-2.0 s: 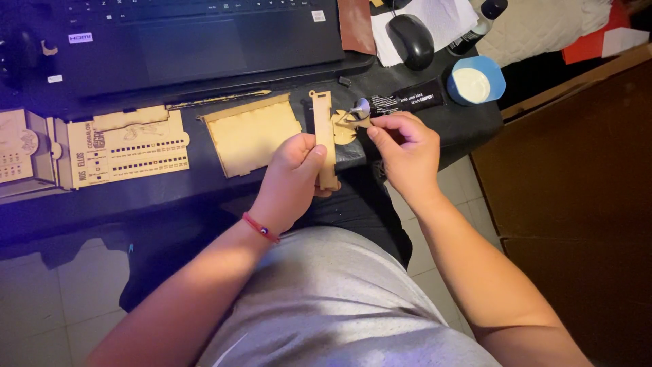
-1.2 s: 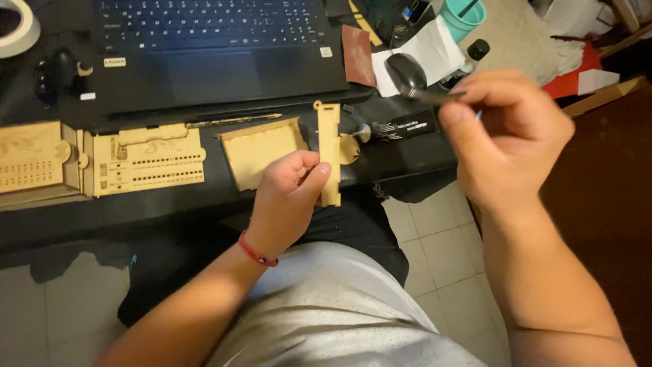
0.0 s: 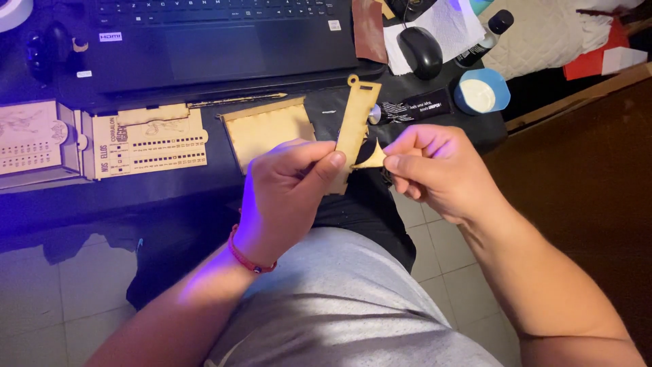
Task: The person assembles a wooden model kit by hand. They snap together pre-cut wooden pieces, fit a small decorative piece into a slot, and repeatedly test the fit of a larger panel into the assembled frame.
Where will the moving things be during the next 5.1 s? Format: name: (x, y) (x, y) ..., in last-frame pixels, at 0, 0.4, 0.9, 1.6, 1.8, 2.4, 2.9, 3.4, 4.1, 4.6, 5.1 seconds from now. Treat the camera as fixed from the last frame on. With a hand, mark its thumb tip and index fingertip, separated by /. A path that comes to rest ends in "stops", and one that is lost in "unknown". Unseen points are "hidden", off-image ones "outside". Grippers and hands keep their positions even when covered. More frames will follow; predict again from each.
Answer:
long wooden side panel with ring tab and slot: (351, 136) (365, 145) (350, 137) (366, 154) (369, 150) (377, 153) (370, 150) (323, 133) (332, 133) (336, 137) (344, 113)
small curved triangular wooden piece: (375, 159) (377, 153) (381, 160) (401, 167) (398, 187) (421, 139) (391, 192) (376, 140) (370, 126) (403, 85) (401, 166)
left hand: (339, 153)/(337, 177) (347, 157)/(346, 165) (339, 153)/(340, 168) (353, 165)/(360, 169) (357, 164)/(358, 185) (361, 170)/(351, 197) (357, 162)/(352, 192) (321, 146)/(322, 156) (328, 144)/(331, 156) (331, 147)/(332, 159) (332, 128)/(339, 141)
right hand: (387, 160)/(385, 161) (392, 152)/(390, 156) (398, 165)/(395, 153) (423, 173)/(409, 180) (420, 189)/(412, 184) (433, 145)/(435, 142) (411, 193)/(405, 188) (387, 146)/(383, 145) (379, 134)/(378, 127) (411, 95)/(412, 87) (411, 164)/(402, 167)

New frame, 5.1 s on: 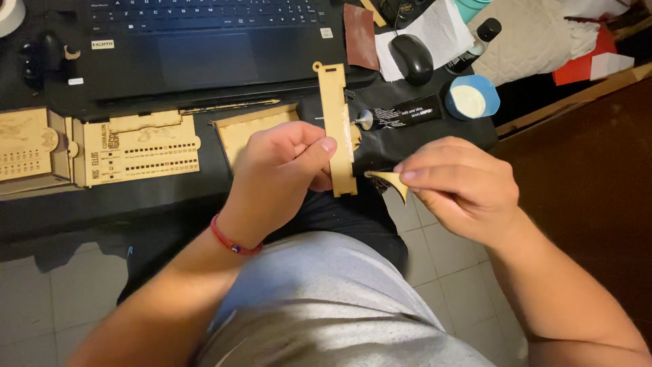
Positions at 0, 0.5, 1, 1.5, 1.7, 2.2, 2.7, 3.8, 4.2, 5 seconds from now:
long wooden side panel with ring tab and slot: (338, 129) (345, 129) (357, 127) (365, 131) (366, 132) (366, 142) (371, 157) (374, 176) (378, 170) (376, 181)
small curved triangular wooden piece: (394, 181) (380, 195) (394, 198) (395, 197) (394, 210) (400, 178) (405, 198) (415, 169) (422, 157) (416, 183)
left hand: (327, 144)/(334, 156) (334, 144)/(340, 161) (345, 145)/(347, 164) (351, 149)/(342, 174) (351, 149)/(334, 176) (351, 156)/(335, 187) (351, 169)/(337, 199) (355, 187)/(324, 217) (357, 187)/(329, 218) (358, 188)/(335, 224)
right hand: (404, 179)/(396, 182) (408, 200)/(392, 195) (416, 199)/(407, 194) (411, 197)/(407, 194) (409, 205)/(407, 203) (417, 180)/(413, 177) (427, 200)/(418, 196) (430, 174)/(430, 166) (432, 163)/(433, 159) (436, 194)/(430, 186)

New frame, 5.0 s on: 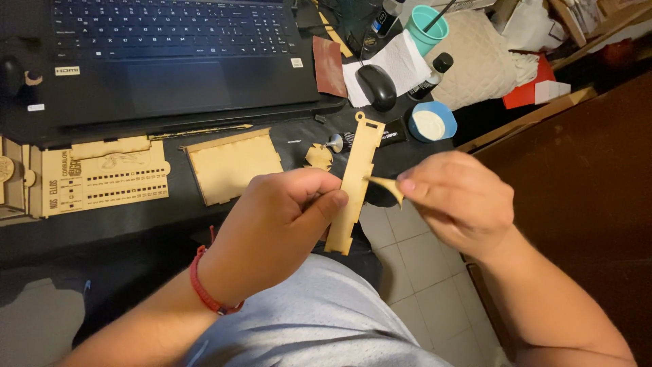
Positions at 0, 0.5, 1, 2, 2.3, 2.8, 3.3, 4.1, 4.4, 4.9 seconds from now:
long wooden side panel with ring tab and slot: (354, 186) (355, 187) (293, 162) (305, 166) (305, 168) (320, 182) (323, 183) (326, 189) (328, 195) (331, 202)
small curved triangular wooden piece: (390, 187) (400, 167) (344, 164) (339, 150) (346, 149) (365, 154) (370, 149) (395, 152) (386, 150) (368, 158)
left hand: (338, 193)/(317, 228) (338, 197)/(308, 224) (288, 171)/(291, 180) (298, 173)/(308, 185) (299, 175)/(307, 188) (311, 193)/(304, 207) (312, 185)/(303, 207) (308, 193)/(318, 209) (311, 200)/(321, 215) (319, 212)/(330, 226)
right hand: (408, 196)/(403, 189) (415, 172)/(420, 164) (355, 167)/(353, 165) (350, 156)/(347, 155) (357, 156)/(354, 156) (379, 158)/(378, 156) (378, 152)/(380, 143) (396, 151)/(400, 152) (396, 153)/(399, 149) (375, 162)/(379, 156)

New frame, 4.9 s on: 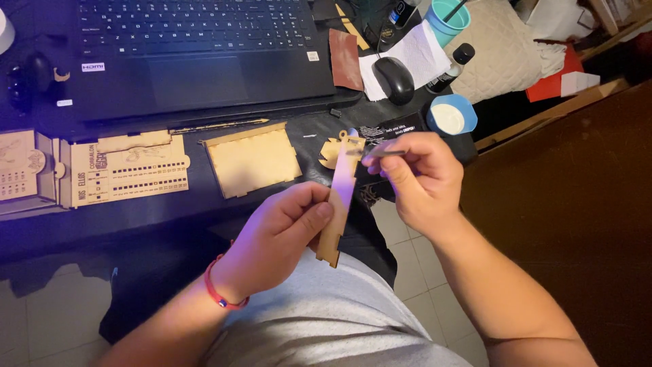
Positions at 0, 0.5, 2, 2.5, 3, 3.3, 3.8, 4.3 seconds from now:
long wooden side panel with ring tab and slot: (341, 197) (338, 188) (317, 153) (329, 161) (332, 166) (334, 168) (330, 168) (325, 164)
small curved triangular wooden piece: (379, 153) (391, 150) hidden (364, 165) (376, 158) (378, 151) (489, 134) hidden
left hand: (329, 207)/(340, 221) (321, 198)/(328, 200) (306, 168)/(304, 181) (316, 179)/(307, 196) (319, 182)/(302, 207) (320, 185)/(311, 205) (316, 179)/(301, 207) (316, 175)/(321, 191)

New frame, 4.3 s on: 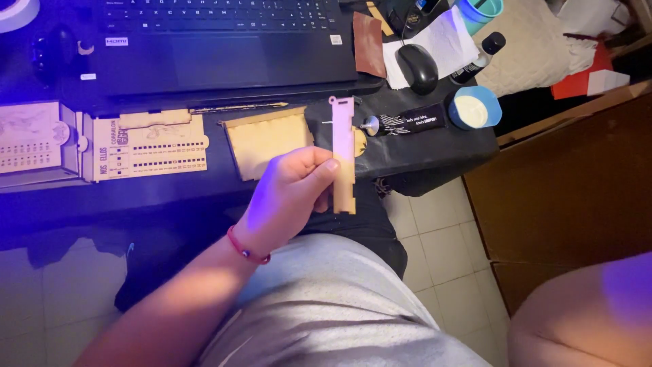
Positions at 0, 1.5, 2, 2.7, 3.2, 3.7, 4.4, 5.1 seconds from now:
long wooden side panel with ring tab and slot: (344, 155) (368, 145) (375, 142) (380, 173) (378, 187) (380, 190) (340, 174) (273, 143)
small curved triangular wooden piece: hidden (395, 195) (391, 197) (444, 171) (435, 158) (445, 163) (566, 103) (361, 155)
left hand: (335, 165)/(339, 182) (356, 156)/(361, 172) (362, 155)/(375, 166) (365, 180)/(371, 199) (363, 191)/(367, 215) (366, 196)/(372, 219) (329, 189)/(328, 194) (262, 161)/(272, 163)
right hand: (631, 164)/(620, 158) (408, 194)/(409, 189) (408, 193)/(409, 191) (465, 169)/(473, 160) (441, 156)/(443, 158) (448, 163)/(451, 159) (541, 113)/(562, 101) (379, 152)/(373, 153)

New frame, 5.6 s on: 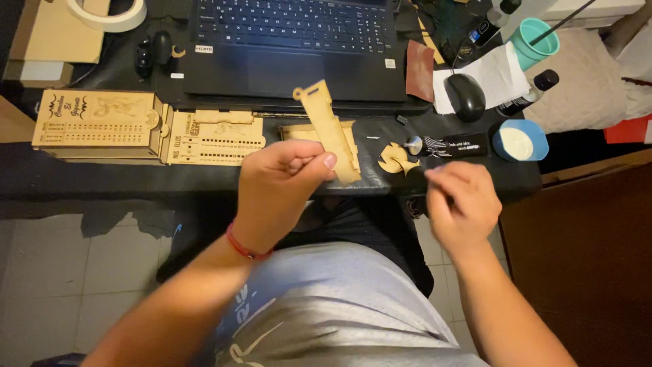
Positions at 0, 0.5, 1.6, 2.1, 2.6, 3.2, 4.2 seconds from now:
long wooden side panel with ring tab and slot: (331, 131) (346, 149) (408, 92) (374, 162) (351, 188) stops
left hand: (334, 155)/(330, 159) (356, 158)/(350, 168) (315, 207)/(317, 205) (290, 184)/(296, 168) (300, 196)/(319, 161) (323, 216)/(317, 157) (323, 203)/(321, 158)
right hand: (437, 174)/(426, 173) (373, 186)/(370, 174) (416, 128)/(419, 130) (396, 158)/(399, 161) (373, 195)/(371, 188) (366, 194)/(368, 195) (371, 193)/(366, 192)

